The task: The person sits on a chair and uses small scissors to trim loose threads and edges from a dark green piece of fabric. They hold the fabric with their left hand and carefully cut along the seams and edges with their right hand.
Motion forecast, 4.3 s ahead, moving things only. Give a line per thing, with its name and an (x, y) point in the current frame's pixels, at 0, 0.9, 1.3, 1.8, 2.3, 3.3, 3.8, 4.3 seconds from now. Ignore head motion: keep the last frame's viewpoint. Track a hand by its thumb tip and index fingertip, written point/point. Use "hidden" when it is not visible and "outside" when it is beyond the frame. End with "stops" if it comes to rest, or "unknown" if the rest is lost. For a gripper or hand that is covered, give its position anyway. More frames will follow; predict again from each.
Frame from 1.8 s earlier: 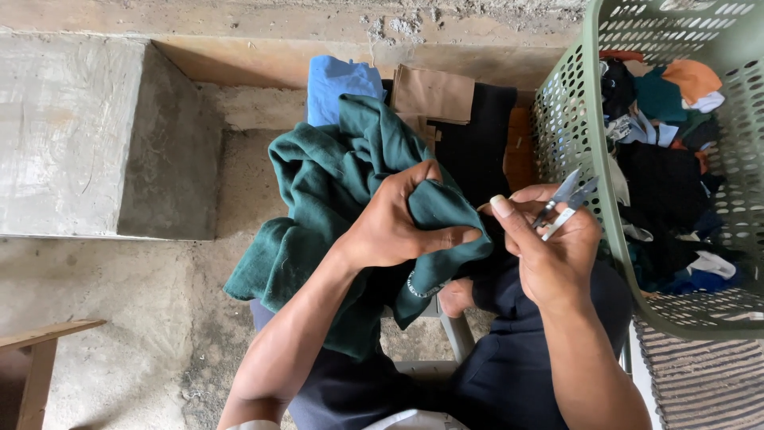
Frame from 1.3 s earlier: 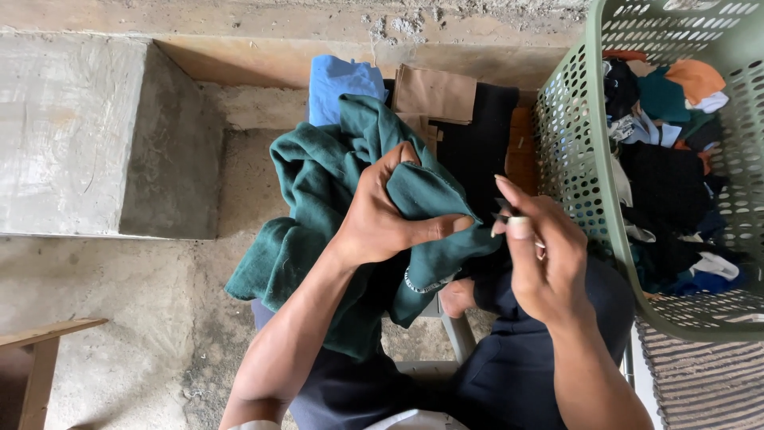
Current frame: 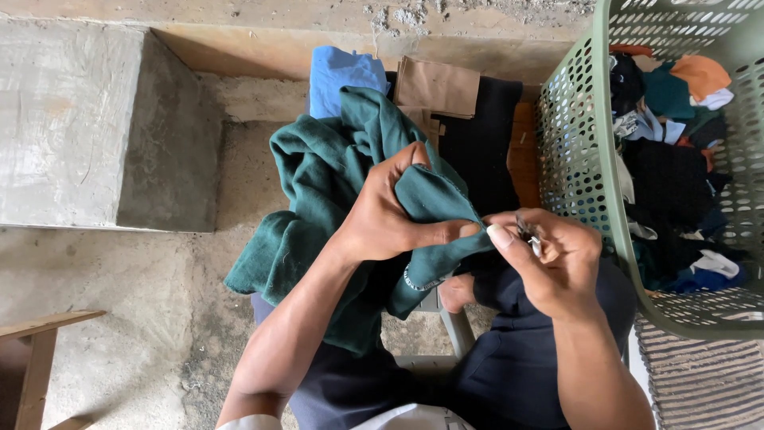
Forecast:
small metal thread scissors: (528, 235) (531, 243) (529, 246) (530, 247) (532, 242) (550, 229) (605, 207) (618, 202)
left hand: (472, 228)/(417, 195) (470, 235)/(435, 202) (471, 235)/(436, 199) (475, 227)/(431, 195) (474, 226)/(431, 194) (470, 212)/(418, 192) (459, 212)/(435, 203) (411, 195)/(413, 184)
right hand: (497, 231)/(491, 226) (494, 234)/(493, 245) (491, 239)/(487, 248) (494, 233)/(494, 242) (496, 232)/(493, 241) (508, 221)/(511, 228) (557, 225)/(556, 220) (571, 219)/(566, 212)

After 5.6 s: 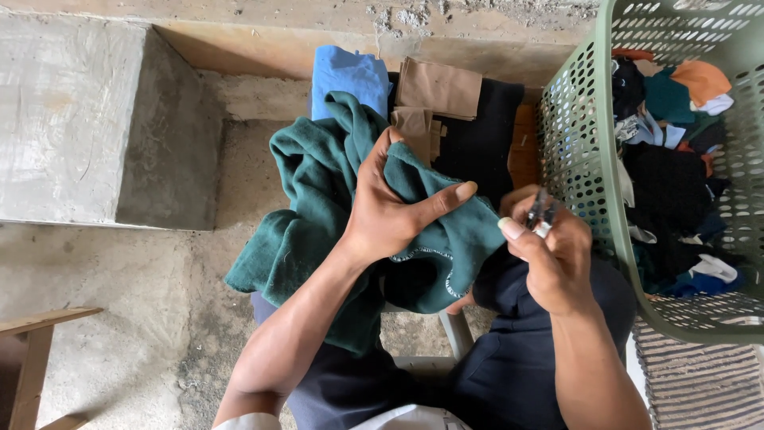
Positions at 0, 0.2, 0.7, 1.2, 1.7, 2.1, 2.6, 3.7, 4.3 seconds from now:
small metal thread scissors: (541, 215) (523, 215) (545, 203) (542, 202) (516, 213) (510, 216) (505, 221) (504, 226) (511, 219)
left hand: (468, 186)/(422, 168) (472, 185)/(435, 168) (482, 208)/(425, 180) (474, 195)/(438, 162) (472, 195)/(431, 179) (472, 208)/(414, 183) stops
right hand: (509, 226)/(514, 238) (483, 228)/(490, 211) (508, 210)/(509, 224) (517, 214)/(501, 210) (529, 214)/(499, 201) (519, 227)/(513, 210) (514, 234)/(507, 209) (514, 237)/(507, 219) (521, 231)/(516, 210)

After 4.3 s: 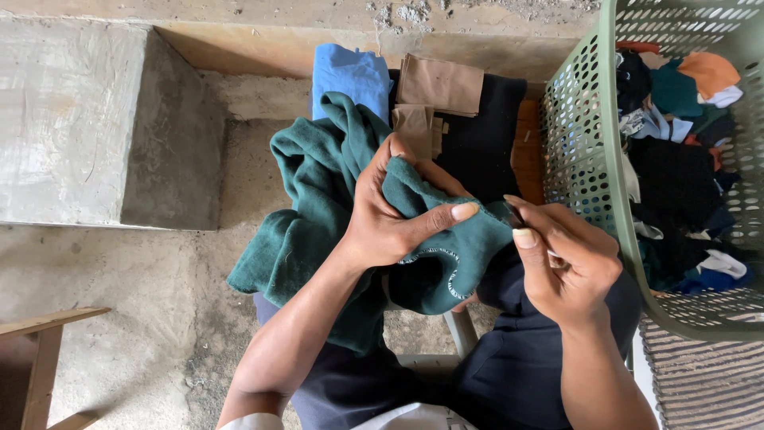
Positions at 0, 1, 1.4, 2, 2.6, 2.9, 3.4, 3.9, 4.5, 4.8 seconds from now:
right hand: (522, 230)/(517, 208) (512, 231)/(506, 217) (515, 231)/(507, 217) (515, 231)/(509, 226) (513, 233)/(506, 213) (512, 232)/(507, 216) (512, 233)/(505, 222) (514, 227)/(507, 220) (509, 229)/(502, 206) (510, 228)/(502, 210)

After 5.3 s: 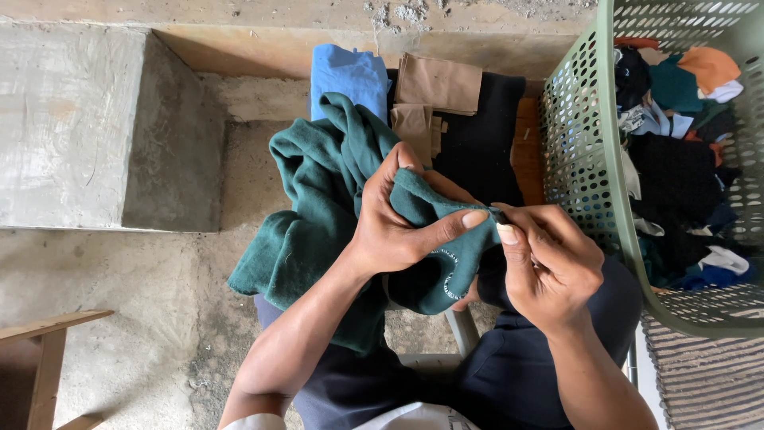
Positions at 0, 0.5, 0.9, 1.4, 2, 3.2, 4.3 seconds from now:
small metal thread scissors: (499, 217) (527, 234) (532, 232) (534, 234) (564, 213) (507, 211) (595, 199)
left hand: (480, 219)/(419, 194) (471, 204)/(412, 192) (463, 188)/(403, 188) (468, 194)/(404, 187) (475, 214)/(418, 185) (459, 190)/(424, 200) (447, 210)/(428, 214)
right hand: (510, 225)/(500, 211) (514, 229)/(513, 211) (496, 218)/(498, 225) (495, 219)/(494, 222) (527, 199)/(526, 217) (523, 201)/(495, 208) (557, 191)/(558, 197)

